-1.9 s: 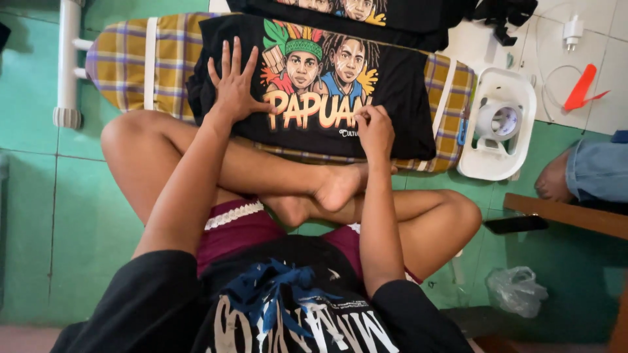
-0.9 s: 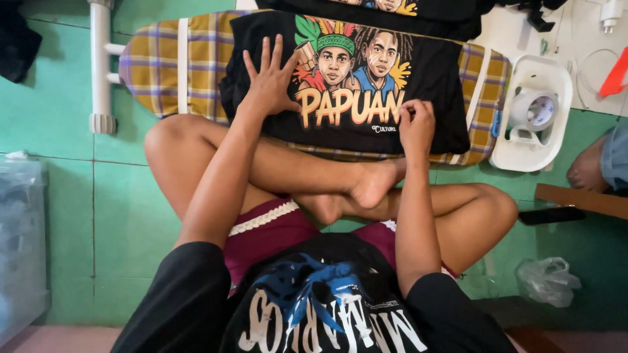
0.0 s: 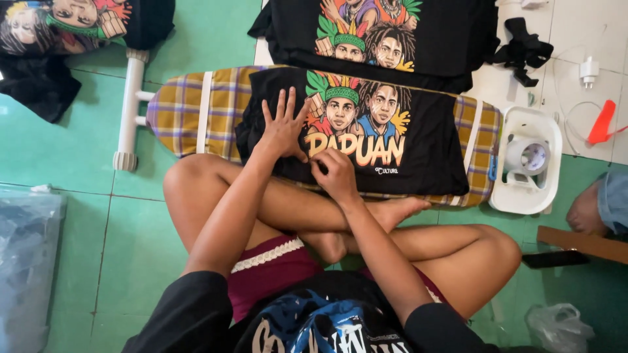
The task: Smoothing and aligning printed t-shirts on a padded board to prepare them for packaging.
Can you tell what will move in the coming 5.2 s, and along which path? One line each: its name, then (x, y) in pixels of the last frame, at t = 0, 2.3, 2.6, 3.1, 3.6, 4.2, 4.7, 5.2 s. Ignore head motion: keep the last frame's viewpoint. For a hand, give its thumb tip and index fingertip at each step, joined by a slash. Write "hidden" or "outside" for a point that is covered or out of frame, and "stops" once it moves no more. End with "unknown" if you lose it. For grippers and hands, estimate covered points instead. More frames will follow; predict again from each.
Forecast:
right hand: (311, 160)/(311, 160) (332, 156)/(335, 156) (332, 156)/(334, 154) (334, 151)/(337, 153) (352, 154)/(354, 152) stops

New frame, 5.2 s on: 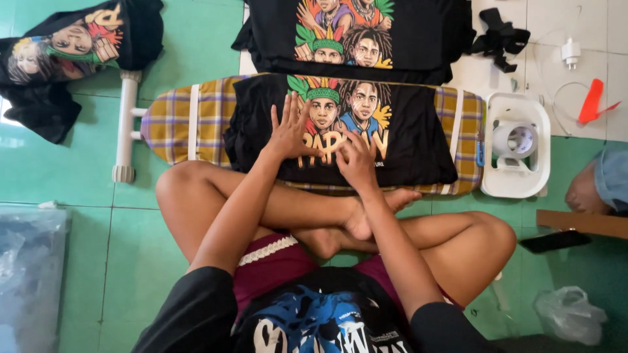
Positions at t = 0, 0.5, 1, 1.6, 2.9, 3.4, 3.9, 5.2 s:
left hand: (324, 157)/(309, 99) (333, 154)/(325, 105) (339, 170)/(336, 118) (340, 165)/(336, 118) (338, 160)/(335, 121) stops
right hand: (337, 149)/(340, 150) (340, 152)/(344, 153) (347, 151)/(350, 151) (347, 154)/(350, 155) (358, 154)/(360, 153) (360, 152)/(363, 152) (364, 154)/(368, 154) (368, 149)/(370, 149)

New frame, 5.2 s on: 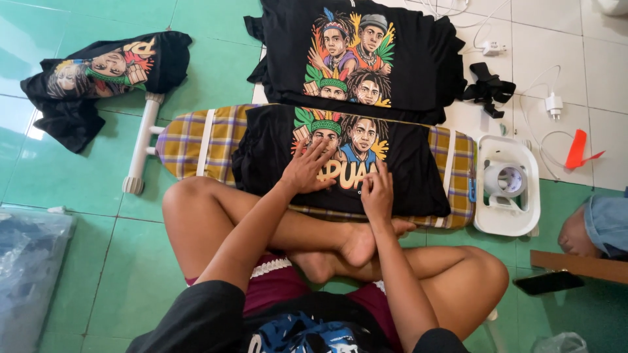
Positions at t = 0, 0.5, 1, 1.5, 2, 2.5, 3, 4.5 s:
left hand: (337, 187)/(335, 150) (337, 186)/(335, 150) (337, 185)/(335, 150) (336, 186)/(335, 149) (336, 186)/(335, 150) (336, 186)/(335, 150) (336, 185)/(335, 149) (300, 161)/(291, 136)

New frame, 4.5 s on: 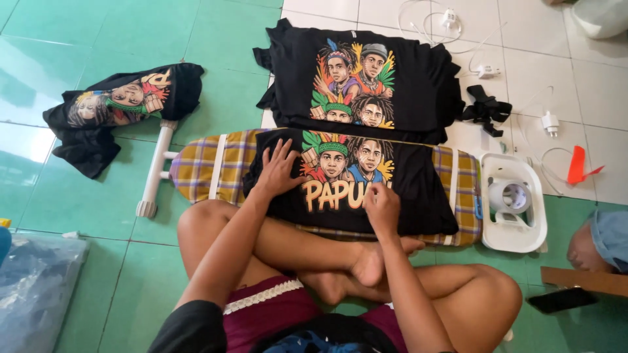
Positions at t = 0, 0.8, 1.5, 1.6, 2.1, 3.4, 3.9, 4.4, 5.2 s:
left hand: (309, 182)/(300, 157) (309, 180)/(294, 133) (309, 179)/(294, 132) (308, 180)/(294, 132) (308, 180)/(294, 133) (313, 188)/(308, 141) stops
right hand: (368, 189)/(368, 189) (307, 149)/(308, 144) (306, 153)/(305, 153) (307, 153)/(305, 152) (309, 158)/(309, 156) (317, 155)/(317, 155) (318, 154)/(318, 154) (323, 156)/(322, 156) (331, 156)/(331, 157)

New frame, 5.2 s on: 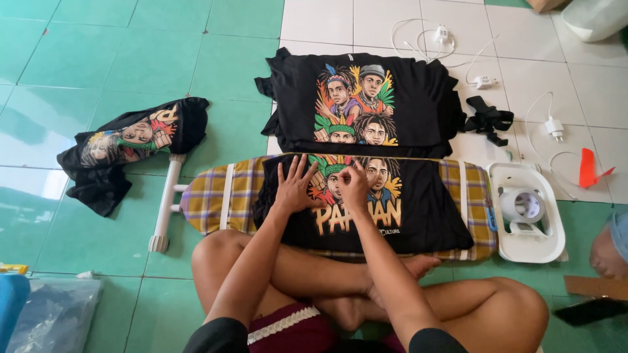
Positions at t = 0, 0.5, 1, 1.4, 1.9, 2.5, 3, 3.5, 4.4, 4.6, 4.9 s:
right hand: (341, 176)/(341, 177) (345, 174)/(346, 175) (345, 172)/(347, 165) (344, 172)/(347, 173) (346, 171)/(349, 173) (351, 169)/(353, 170) (355, 170)/(357, 170) (359, 170)/(361, 170) (365, 170)/(368, 170) (369, 169)/(372, 169) (371, 170)/(374, 169)

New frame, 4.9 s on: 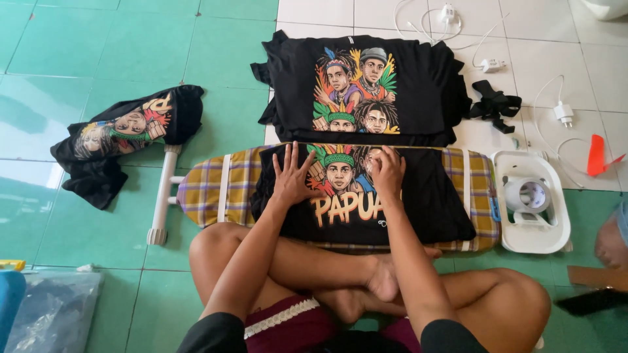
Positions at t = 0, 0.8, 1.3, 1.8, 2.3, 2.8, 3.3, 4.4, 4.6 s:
left hand: (327, 200)/(314, 153) (322, 187)/(306, 149) (315, 176)/(303, 149) (315, 175)/(303, 149) (315, 175)/(303, 150) (313, 173)/(304, 148) (322, 184)/(304, 148) (314, 172)/(300, 146) (327, 218)/(318, 201)
right hand: (372, 162)/(375, 160) (385, 160)/(387, 161) (394, 161)/(395, 162) (391, 158)/(394, 159) (398, 160)/(400, 160) (401, 159)/(403, 159) (368, 160)/(369, 161) (417, 174)/(411, 174) (417, 217)/(419, 209)

